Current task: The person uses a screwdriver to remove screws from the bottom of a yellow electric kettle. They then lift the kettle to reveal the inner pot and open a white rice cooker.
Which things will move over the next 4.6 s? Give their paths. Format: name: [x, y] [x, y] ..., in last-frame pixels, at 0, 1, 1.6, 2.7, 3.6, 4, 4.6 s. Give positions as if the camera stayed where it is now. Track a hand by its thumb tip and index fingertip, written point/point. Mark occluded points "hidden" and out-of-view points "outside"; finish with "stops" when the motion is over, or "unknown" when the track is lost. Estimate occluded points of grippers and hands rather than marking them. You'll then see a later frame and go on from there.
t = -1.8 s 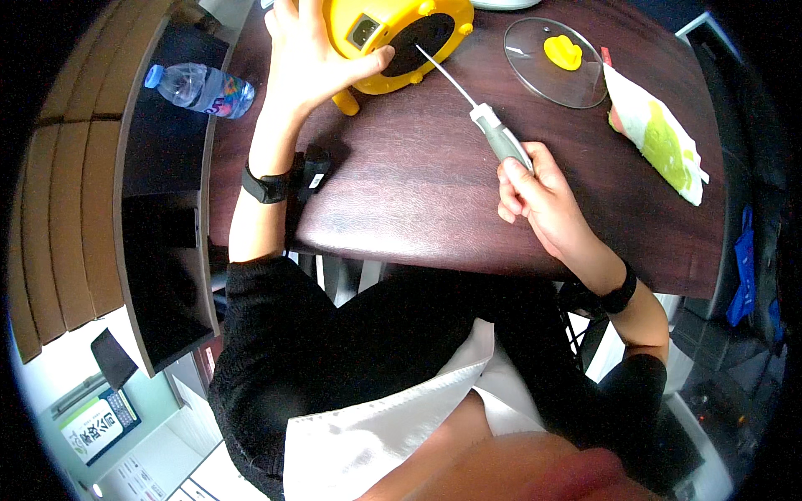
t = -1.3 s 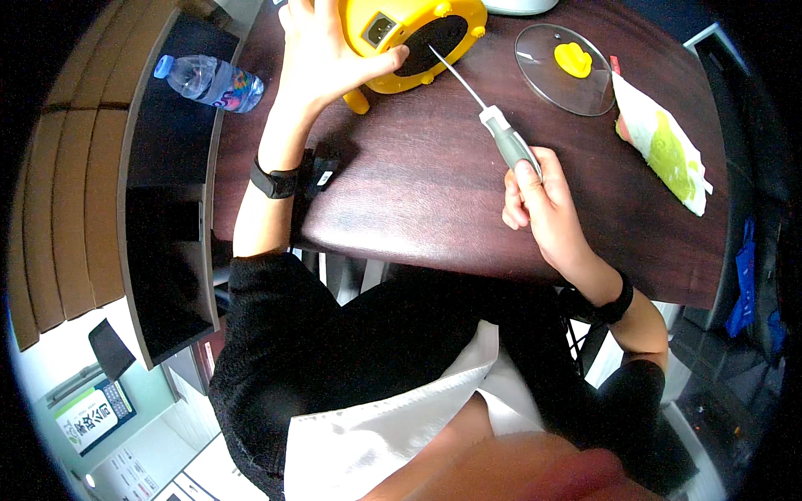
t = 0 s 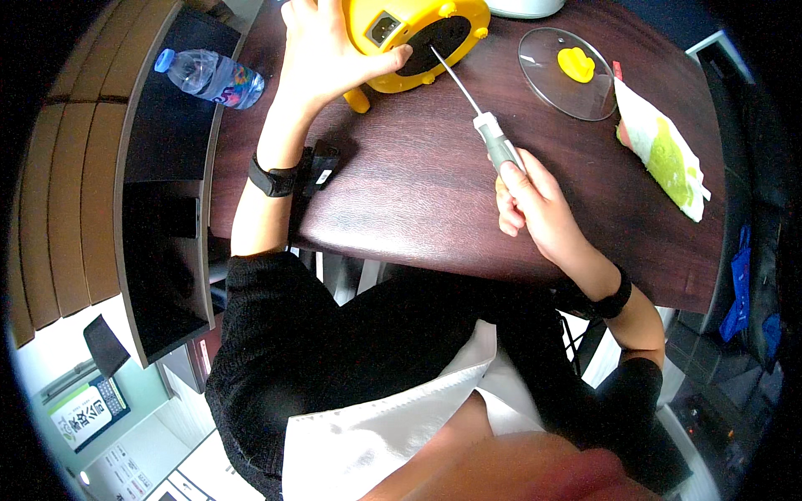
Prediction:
yellow electric pot: [414, 35] [408, 26] [389, 5] outside [392, 32] [401, 34] [426, 44]
gray-handled screwdriver: [487, 127] [488, 125] [629, 202] [655, 192] [658, 193] stops
left hand: [404, 51]/outside [403, 49]/outside outside [383, 42]/outside [384, 76]/[363, 77] [407, 80]/[392, 68] outside/[398, 2]
right hand: [501, 162]/[493, 171] [518, 158]/[487, 168] [645, 237]/[650, 219] [671, 223]/[681, 213] [671, 223]/[679, 210] [662, 186]/[675, 155] [399, 45]/outside

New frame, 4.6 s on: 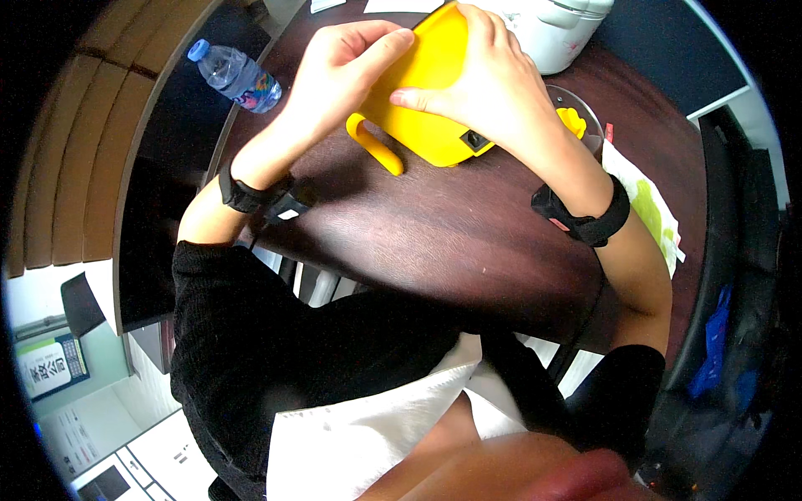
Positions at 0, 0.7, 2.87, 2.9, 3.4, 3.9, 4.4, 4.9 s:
yellow electric pot: [430, 90] [406, 87] [333, 30] stops
left hand: [403, 39]/[413, 47] [373, 71]/[384, 69] [676, 176]/[714, 78] [672, 174]/[711, 78] [661, 220]/[725, 101] [662, 210]/[731, 82] unknown
right hand: [405, 89]/[464, 8] [391, 97]/[426, 10] unknown

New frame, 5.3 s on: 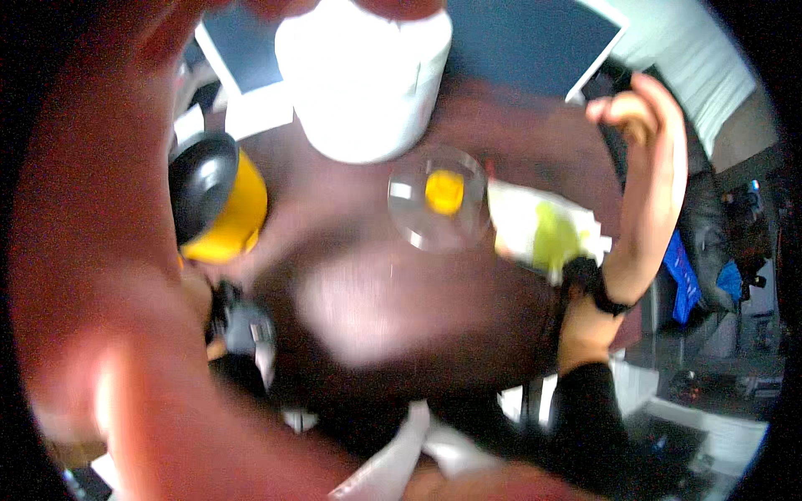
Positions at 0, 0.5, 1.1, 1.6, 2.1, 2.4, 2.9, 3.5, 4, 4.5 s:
white rice cooker: [363, 75] [362, 76] [383, 92] [383, 89] [376, 85] [302, 89] [344, 75] [372, 75] [363, 82] [365, 92]
left hand: [475, 271]/outside [327, 101]/[316, 25] [402, 88]/[369, 25] [387, 97]/[369, 22] [391, 84]/[362, 12] [338, 25]/outside [345, 23]/outside [351, 44]/outside [384, 54]/outside [392, 61]/[377, 8]
right hand: [665, 133]/[630, 78] [558, 109]/[549, 80] [496, 109]/[504, 80] [454, 26]/[449, 28] [456, 9]/[447, 15] outside outside/[435, 19] outside/[474, 29] outside/[452, 47] [481, 4]/[509, 60]

